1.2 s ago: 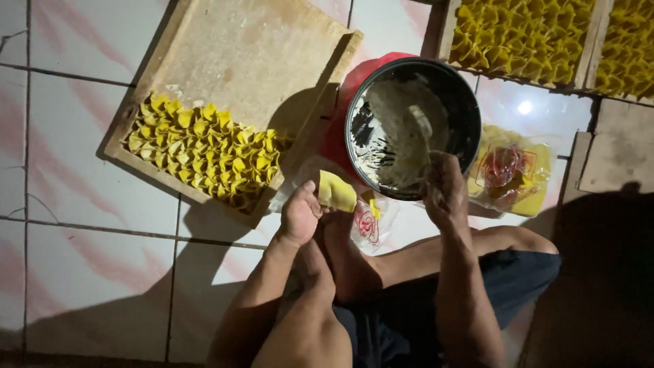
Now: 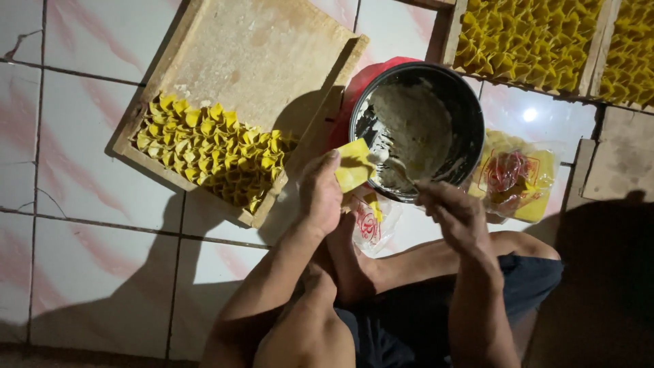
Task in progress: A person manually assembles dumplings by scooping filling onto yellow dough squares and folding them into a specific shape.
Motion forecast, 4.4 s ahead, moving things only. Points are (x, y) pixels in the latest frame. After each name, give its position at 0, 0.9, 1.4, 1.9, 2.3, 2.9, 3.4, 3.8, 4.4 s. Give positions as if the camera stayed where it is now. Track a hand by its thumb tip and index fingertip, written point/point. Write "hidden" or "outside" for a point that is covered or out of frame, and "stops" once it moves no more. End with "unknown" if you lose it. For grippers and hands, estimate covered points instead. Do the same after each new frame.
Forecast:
yellow dough square: (352, 166) (350, 165) (341, 163) (337, 157) (352, 166) (343, 164) stops
metal fork: (406, 178) (381, 190) (423, 161) (410, 162) (382, 187) (418, 169) (417, 167) (417, 163) (409, 176)
left hand: (341, 147)/(347, 159) (328, 148)/(340, 158) (325, 150)/(327, 148) (322, 146)/(324, 144) (328, 150)/(337, 150) (323, 150)/(329, 145) (322, 153)/(326, 150) (318, 150)/(314, 151) (323, 148)/(317, 149)
right hand: (430, 204)/(416, 186) (405, 219)/(397, 200) (428, 170)/(438, 173) (425, 173)/(421, 172) (393, 205)/(394, 193) (434, 184)/(426, 177) (429, 172)/(435, 165) (427, 167)/(428, 163) (413, 181)/(411, 174)

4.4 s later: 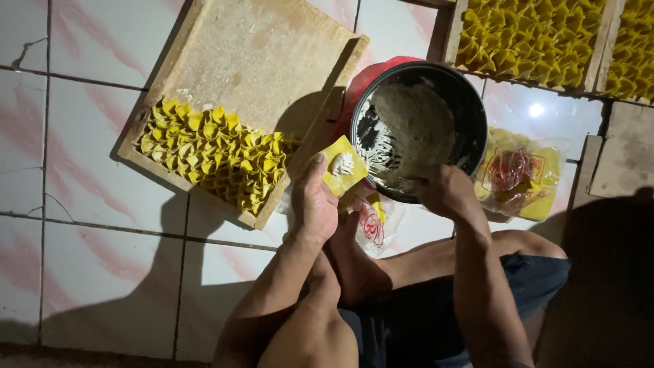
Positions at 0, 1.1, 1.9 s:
yellow dough square: (342, 167) (348, 167) (395, 188)
metal fork: (411, 177) (410, 191) (461, 176)
left hand: (323, 152)/(318, 153) (319, 155)/(326, 162) (394, 223)/(387, 187)
right hand: (415, 182)/(413, 175) (419, 207)/(419, 194) (413, 189)/(424, 177)

